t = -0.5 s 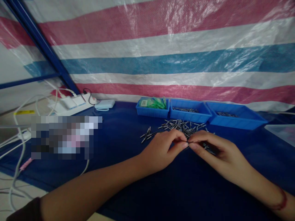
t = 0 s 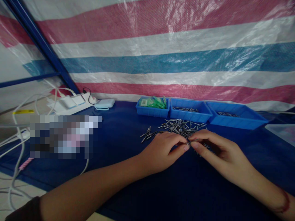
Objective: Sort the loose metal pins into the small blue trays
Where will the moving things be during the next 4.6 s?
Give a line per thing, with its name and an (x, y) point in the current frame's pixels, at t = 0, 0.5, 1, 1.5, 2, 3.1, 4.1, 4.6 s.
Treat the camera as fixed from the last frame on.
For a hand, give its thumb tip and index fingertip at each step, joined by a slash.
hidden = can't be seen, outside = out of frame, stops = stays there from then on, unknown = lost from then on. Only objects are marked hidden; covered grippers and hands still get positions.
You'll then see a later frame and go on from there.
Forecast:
silver metal pin: (189, 143) (189, 142) (189, 142) (191, 133) (224, 113) hidden hidden hidden
small bunch of metal pins: (147, 135) (147, 135) (147, 135) (147, 135) (149, 129) hidden hidden hidden
left hand: (189, 148)/(189, 148) (189, 148)/(189, 150) (189, 146)/(189, 145) (187, 143)/(184, 136) (157, 131)/(153, 123) (178, 139)/(181, 136) (176, 147)/(172, 135) (171, 142)/(171, 143)
right hand: (192, 145)/(190, 143) (192, 143)/(191, 145) (193, 145)/(188, 144) (197, 138)/(194, 140) (230, 114)/(231, 113) (193, 138)/(191, 138) (192, 139)/(190, 138) (192, 140)/(189, 139)

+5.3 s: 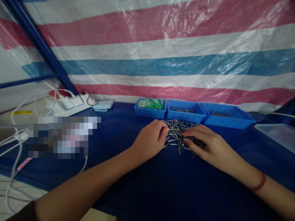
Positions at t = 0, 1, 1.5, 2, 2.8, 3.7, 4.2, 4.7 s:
left hand: (168, 129)/(167, 132) (184, 143)/(184, 145) (184, 145)/(183, 144) (181, 142)/(177, 140) (186, 160)/(177, 146) (174, 144)/(171, 145) (175, 137)/(176, 140) (182, 141)/(179, 141)
right hand: (186, 141)/(182, 137) (186, 141)/(184, 140) (187, 141)/(184, 140) (185, 141)/(181, 142) (209, 118)/(209, 115) (190, 136)/(186, 135) (186, 143)/(182, 145) (185, 145)/(184, 148)

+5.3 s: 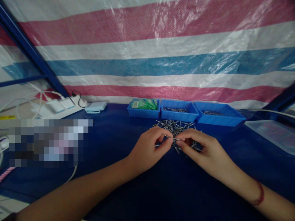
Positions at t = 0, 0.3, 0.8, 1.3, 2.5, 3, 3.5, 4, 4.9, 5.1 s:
silver metal pin: (174, 139) (178, 138) (221, 102) hidden hidden hidden hidden hidden hidden hidden
silver metal pin: hidden hidden hidden hidden (176, 137) (173, 138) (205, 111) hidden hidden hidden
left hand: (171, 140)/(172, 141) (172, 139)/(173, 141) (164, 143)/(167, 138) (166, 143)/(164, 143) (174, 142)/(175, 140) (173, 142)/(172, 140) (167, 143)/(165, 139) (159, 147)/(158, 146) (175, 143)/(175, 150) (175, 145)/(175, 147)
right hand: (178, 142)/(176, 142) (182, 143)/(180, 140) (227, 103)/(224, 103) (198, 125)/(196, 120) (181, 140)/(179, 138) (180, 141)/(178, 140) (211, 111)/(209, 115) (207, 114)/(206, 112) (179, 143)/(175, 142) (179, 143)/(176, 142)

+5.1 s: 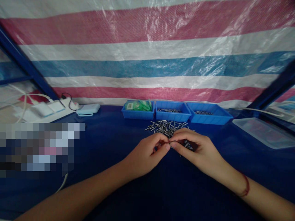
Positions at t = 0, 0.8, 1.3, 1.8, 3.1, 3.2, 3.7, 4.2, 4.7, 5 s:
silver metal pin: (169, 142) (165, 142) (206, 109) hidden hidden hidden hidden hidden hidden hidden
silver metal pin: hidden hidden hidden hidden (168, 141) (167, 140) (168, 140) (208, 109) hidden hidden
left hand: (170, 145)/(170, 147) (170, 145)/(165, 145) (160, 142)/(161, 139) (159, 142)/(157, 144) (168, 144)/(169, 143) (168, 143)/(168, 142) (167, 142)/(165, 139) (157, 144)/(157, 138) (155, 140)/(155, 136) (154, 140)/(157, 136)
right hand: (173, 143)/(170, 143) (172, 146)/(167, 147) (208, 110)/(207, 111) (189, 123)/(186, 122) (174, 143)/(172, 142) (174, 142)/(172, 142) (173, 140)/(170, 141) (211, 107)/(210, 111) (191, 121)/(190, 119) (184, 129)/(181, 127)

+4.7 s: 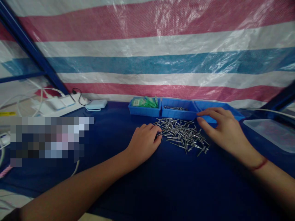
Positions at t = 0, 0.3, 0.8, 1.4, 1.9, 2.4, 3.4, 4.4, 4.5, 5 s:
silver metal pin: hidden hidden hidden (176, 136) (176, 139) (175, 139) (197, 110) hidden hidden hidden
silver metal pin: hidden hidden hidden hidden hidden hidden hidden (171, 135) (174, 138) (175, 141)
left hand: (161, 136)/(161, 133) (160, 136)/(162, 133) (163, 133)/(166, 131) (172, 139)/(177, 139) (176, 143)/(176, 145) (177, 144)/(176, 147) (169, 137)/(169, 129) (170, 136)/(171, 138) (171, 139)/(173, 140) (176, 145)/(176, 147)
right hand: (199, 119)/(197, 116) (191, 127)/(188, 124) (184, 133)/(182, 130) (179, 138)/(177, 136) (178, 140)/(177, 139) (178, 141)/(177, 139) (205, 114)/(202, 116) (179, 139)/(175, 134) (178, 140)/(175, 137) (177, 142)/(176, 141)

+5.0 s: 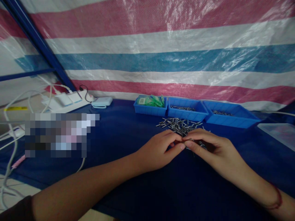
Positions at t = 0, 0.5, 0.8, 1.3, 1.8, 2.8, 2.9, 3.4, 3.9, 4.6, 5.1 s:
silver metal pin: (183, 142) (183, 141) (183, 141) (183, 140) (179, 137) hidden hidden hidden hidden hidden hidden
left hand: (184, 147)/(184, 148) (185, 146)/(183, 149) (185, 146)/(183, 150) (184, 145)/(184, 146) (180, 140)/(178, 139) (170, 139)/(167, 139) (171, 139)/(167, 139) (179, 140)/(180, 142) (182, 142)/(182, 142) (184, 141)/(183, 141) (180, 138)/(181, 139)
right hand: (186, 144)/(184, 142) (186, 144)/(184, 142) (187, 144)/(184, 141) (188, 144)/(184, 142) (187, 142)/(182, 143) (193, 137)/(189, 134) (188, 143)/(183, 140) (184, 147)/(179, 146) (184, 147)/(180, 147) (185, 147)/(182, 151) (186, 141)/(184, 141)

